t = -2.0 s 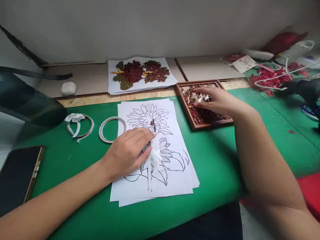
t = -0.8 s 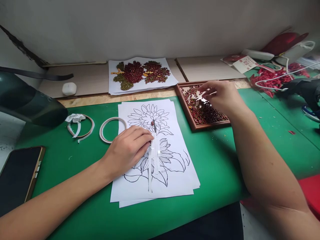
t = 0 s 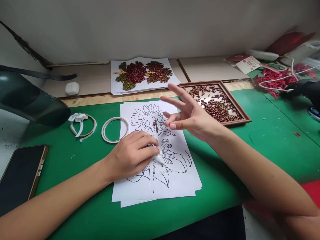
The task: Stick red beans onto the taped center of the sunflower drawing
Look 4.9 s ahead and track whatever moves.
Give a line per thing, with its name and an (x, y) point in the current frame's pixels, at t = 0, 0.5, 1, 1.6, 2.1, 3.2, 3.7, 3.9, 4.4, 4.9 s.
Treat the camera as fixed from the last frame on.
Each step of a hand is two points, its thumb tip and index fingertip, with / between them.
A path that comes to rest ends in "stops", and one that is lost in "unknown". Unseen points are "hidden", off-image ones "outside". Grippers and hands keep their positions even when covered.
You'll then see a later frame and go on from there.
red bean: (169, 127) (155, 147) (153, 145) (152, 141) (152, 141) (152, 141) (152, 141) (152, 141) (152, 141) hidden
red bean: hidden hidden hidden hidden hidden hidden hidden hidden (158, 135) (152, 144)
left hand: (151, 152)/(158, 153) (152, 148)/(155, 147) (149, 148)/(152, 148) (149, 143)/(146, 145) (150, 145)/(147, 145) (149, 145)/(150, 146) (150, 145)/(148, 146) (149, 143)/(150, 144) (148, 142)/(148, 143) (152, 145)/(149, 145)
right hand: (168, 128)/(169, 82) (157, 155)/(154, 100) (157, 151)/(151, 103) (204, 99)/(219, 61) (202, 103)/(207, 63) (203, 98)/(211, 62) (202, 100)/(203, 65) unknown

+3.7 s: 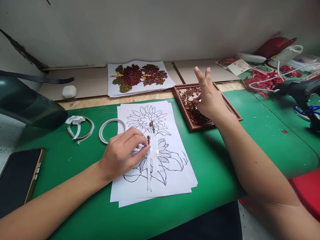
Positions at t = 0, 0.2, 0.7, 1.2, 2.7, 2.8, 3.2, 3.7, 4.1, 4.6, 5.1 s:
red bean: hidden hidden (154, 135) (149, 144) hidden (148, 143) hidden hidden hidden hidden hidden
red bean: hidden hidden hidden hidden hidden (155, 125) (147, 140) (146, 146) (147, 138) (148, 143) (150, 144)
left hand: (147, 145)/(145, 146) (146, 143)/(146, 144) (145, 142)/(145, 143) (148, 145)/(146, 145) (157, 170)/(148, 158) (154, 162)/(146, 157) (147, 148)/(146, 146) (146, 147)/(147, 145) (145, 144)/(146, 144) (146, 144)/(147, 144) (146, 146)/(148, 146)

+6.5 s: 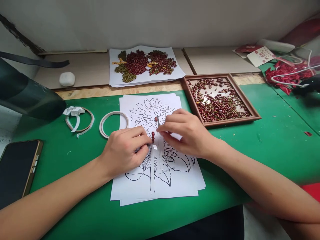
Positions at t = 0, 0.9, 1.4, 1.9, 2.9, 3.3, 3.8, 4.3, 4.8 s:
sunflower line drawing on white paper: (155, 146) (155, 146) (155, 146) (155, 146) (155, 146) (155, 146) (161, 144) (161, 142) (161, 141)
white tape backing strip: (153, 168) (153, 168) (153, 168) (153, 168) (155, 166) (156, 171) (154, 180) (156, 166) (155, 166)
red bean: hidden hidden hidden (209, 84) (157, 133) (156, 134) (160, 128) (158, 130) (157, 138)
left hand: (144, 141)/(151, 144) (145, 142)/(153, 143) (152, 143)/(157, 136) (151, 140)/(156, 133) (151, 154)/(156, 158) (153, 161)/(153, 164) (155, 169)/(162, 167) (158, 163)/(159, 157) (156, 157)/(155, 159)
right hand: (162, 135)/(157, 138) (211, 94)/(210, 91) (208, 96)/(207, 97) (211, 85)/(211, 87) (162, 132)/(159, 135) (161, 133)/(158, 136) (164, 127)/(162, 130) (162, 129)/(160, 132) (160, 136)/(159, 140)

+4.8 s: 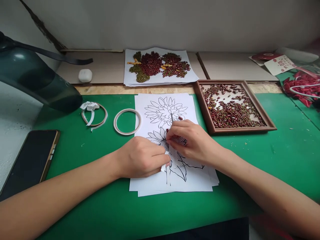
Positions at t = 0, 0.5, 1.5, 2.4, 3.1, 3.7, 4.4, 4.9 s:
white tape backing strip: (164, 167) (163, 166) (162, 163) (161, 176) (163, 174) (169, 166) stops
dark red bean: (180, 119) (180, 119) (176, 125) (172, 126) stops
left hand: (166, 159)/(165, 161) (168, 159)/(164, 161) (169, 156)/(169, 156) (164, 162)/(171, 166) (171, 165)/(169, 162) (164, 148)/(167, 147) (163, 145)/(169, 141) (163, 145)/(170, 140)
right hand: (170, 138)/(169, 142) (170, 137)/(169, 139) (181, 124)/(177, 125) (176, 127)/(169, 125) (176, 127)/(172, 129) stops

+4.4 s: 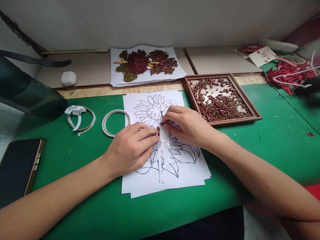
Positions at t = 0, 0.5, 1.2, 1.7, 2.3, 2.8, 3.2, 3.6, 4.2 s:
white tape backing strip: (160, 164) (160, 164) (160, 164) (158, 170) (161, 165) stops
dark red bean: (162, 123) (162, 124) (162, 124) (162, 123) (161, 126) (158, 130) (158, 130) (159, 128) (160, 124)
left hand: (153, 143)/(159, 139) (153, 144)/(160, 138) (153, 144)/(160, 141) (156, 163)/(165, 163) (153, 151)/(161, 147) (153, 149)/(159, 146) (154, 149)/(161, 143) (155, 150)/(166, 139) (153, 147)/(164, 139)
right hand: (167, 123)/(163, 124) (167, 123)/(163, 124) (167, 123)/(164, 124) (167, 123)/(163, 124) (166, 125)/(162, 127) (166, 127)/(160, 129) (166, 128)/(161, 130) (167, 124)/(161, 126) (167, 121)/(162, 124)

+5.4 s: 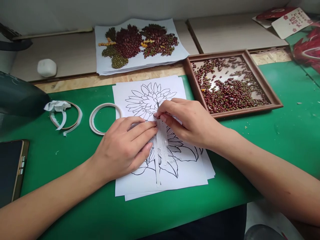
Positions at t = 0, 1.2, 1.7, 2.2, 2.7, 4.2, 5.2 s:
left hand: (150, 142)/(158, 129) (151, 141)/(158, 127) (151, 141)/(158, 126) (150, 142)/(158, 127) (150, 142)/(158, 128) (155, 164)/(153, 166) (154, 163)/(151, 165)
right hand: (164, 115)/(159, 118) (163, 115)/(158, 118) (163, 115)/(158, 118) (163, 116)/(158, 118) (163, 116)/(158, 118) (158, 132)/(157, 135) (159, 133)/(156, 136)

